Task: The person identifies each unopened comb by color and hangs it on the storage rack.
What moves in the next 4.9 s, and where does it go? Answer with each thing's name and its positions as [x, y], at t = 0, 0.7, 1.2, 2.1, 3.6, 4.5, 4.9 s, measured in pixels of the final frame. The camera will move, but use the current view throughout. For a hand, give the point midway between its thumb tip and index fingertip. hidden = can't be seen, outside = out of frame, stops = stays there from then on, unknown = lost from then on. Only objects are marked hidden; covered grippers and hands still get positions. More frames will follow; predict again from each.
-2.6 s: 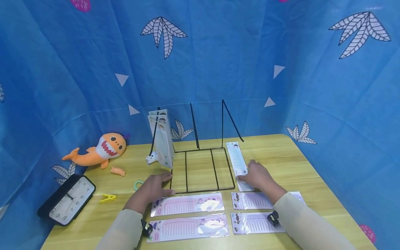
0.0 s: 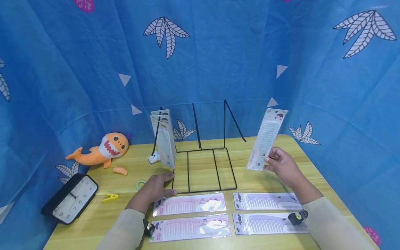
packaged light green comb: [266, 140] [239, 171] [195, 175] [181, 169] [182, 152] [171, 149] [168, 148]
right hand: [264, 155] [247, 180] [221, 179] [205, 176] [199, 162] [184, 160] [178, 160]

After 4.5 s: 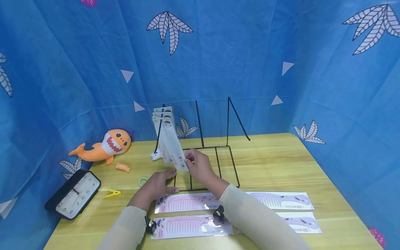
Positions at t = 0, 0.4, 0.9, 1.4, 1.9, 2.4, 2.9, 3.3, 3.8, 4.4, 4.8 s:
right hand: [186, 158] [181, 158] [176, 158] [176, 157] [184, 161] [220, 184] [265, 195] [280, 199] [284, 197] [283, 196] [283, 189]

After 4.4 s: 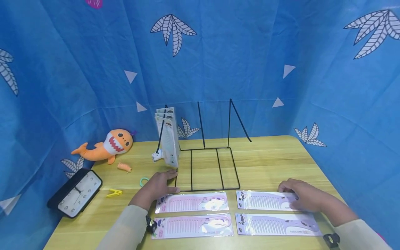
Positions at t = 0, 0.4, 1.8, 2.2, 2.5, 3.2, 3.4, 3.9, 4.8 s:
packaged purple comb: [274, 201] [275, 199] [244, 166] [223, 172] [214, 177] [210, 174] [208, 172] [204, 156] [200, 134]
right hand: [284, 198] [284, 191] [253, 179] [235, 186] [226, 190] [222, 189] [220, 185] [215, 169] [209, 146]

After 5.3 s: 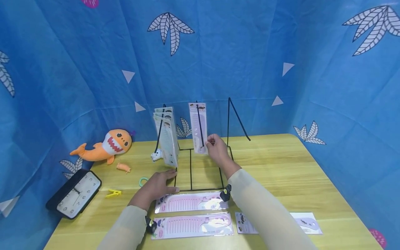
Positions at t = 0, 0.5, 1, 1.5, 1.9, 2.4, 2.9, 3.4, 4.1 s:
packaged purple comb: [300, 223] [300, 223] [300, 223] [300, 223] [300, 223] [300, 223] [300, 223] [281, 225] [277, 212]
right hand: [207, 141] [208, 140] [207, 140] [217, 156] [240, 188] [267, 211] [270, 218] [274, 223] [269, 202]

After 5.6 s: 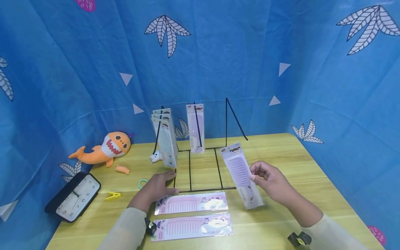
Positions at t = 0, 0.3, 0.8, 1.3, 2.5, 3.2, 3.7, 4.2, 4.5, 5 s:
packaged purple comb: [242, 176] [232, 176] [216, 183] [208, 182] [198, 144] [197, 135] stops
right hand: [251, 174] [242, 176] [225, 181] [218, 181] [206, 144] [206, 135] [205, 135] [206, 136] [211, 136] [215, 176]

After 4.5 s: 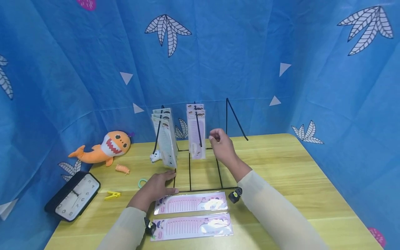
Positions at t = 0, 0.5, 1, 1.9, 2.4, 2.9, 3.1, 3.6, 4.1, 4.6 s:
packaged pink comb: [191, 227] [191, 227] [191, 227] [201, 230] [206, 232] [210, 234] [210, 230] [219, 183] [230, 168] [240, 166]
right hand: [211, 135] [214, 176] [214, 220] [226, 225] [227, 223] [229, 215] [231, 211] [238, 193] [242, 184] [247, 183]

